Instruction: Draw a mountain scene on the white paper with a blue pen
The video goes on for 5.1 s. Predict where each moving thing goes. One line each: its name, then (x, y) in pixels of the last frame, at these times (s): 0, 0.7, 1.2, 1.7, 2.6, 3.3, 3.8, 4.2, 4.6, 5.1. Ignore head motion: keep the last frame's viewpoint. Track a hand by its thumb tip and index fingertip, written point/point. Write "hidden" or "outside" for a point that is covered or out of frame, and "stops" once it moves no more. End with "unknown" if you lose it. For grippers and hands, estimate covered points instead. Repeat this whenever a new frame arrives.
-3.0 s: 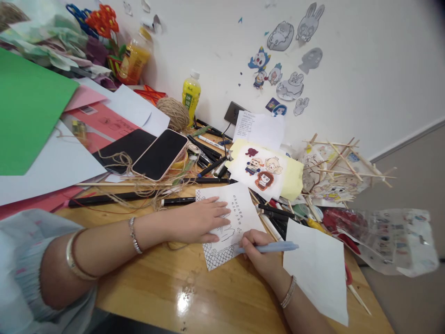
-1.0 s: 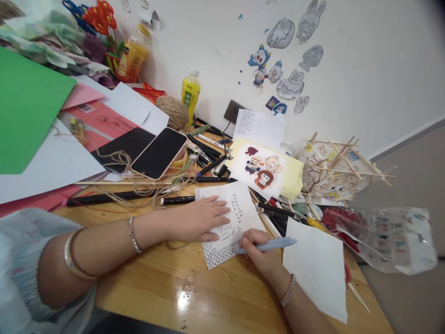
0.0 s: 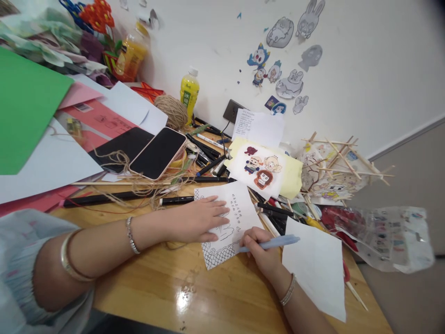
light blue pen: (269, 244) (267, 242) (267, 243) (266, 245) (267, 244) (267, 243) (266, 244) (267, 240) (288, 228) (288, 227)
white paper with mountain drawing and crosshatched border: (227, 223) (227, 223) (227, 223) (227, 223) (227, 223) (227, 223) (227, 223) (227, 223) (222, 223) (221, 192)
right hand: (243, 236)/(250, 250) (242, 234)/(250, 249) (243, 233)/(249, 248) (242, 236)/(250, 250) (242, 236)/(247, 250) (242, 236)/(247, 250) (240, 237)/(248, 252) (244, 234)/(248, 249) (270, 209)/(270, 226) (276, 206)/(263, 210)

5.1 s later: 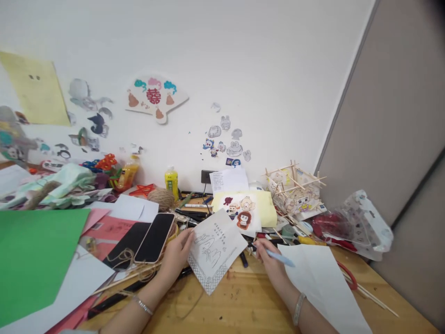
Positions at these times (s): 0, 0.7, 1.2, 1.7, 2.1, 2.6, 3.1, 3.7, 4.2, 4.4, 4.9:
light blue pen: (275, 256) (257, 255) (272, 256) (276, 252) (272, 259) (265, 266) (266, 271) (263, 275) (260, 281) stops
white paper with mountain drawing and crosshatched border: (215, 249) (219, 231) (233, 244) (227, 264) (229, 264) (227, 264) (224, 275) (225, 280) stops
left hand: (198, 234)/(196, 228) (210, 233)/(211, 227) (213, 237)/(215, 232) (212, 237)/(213, 232) (209, 238)/(214, 233) (214, 242)/(214, 232) (231, 284)/(232, 272) (236, 292)/(232, 277) (235, 293)/(232, 279) (235, 292)/(232, 279) (234, 297)/(233, 278)
right hand: (257, 241)/(254, 250) (247, 250)/(243, 249) (256, 243)/(253, 239) (259, 240)/(254, 241) (253, 245)/(255, 242) (251, 254)/(251, 249) (249, 253)/(245, 249) (237, 280)/(250, 291) (236, 286)/(249, 297) (237, 286)/(250, 295) (239, 285)/(251, 294)

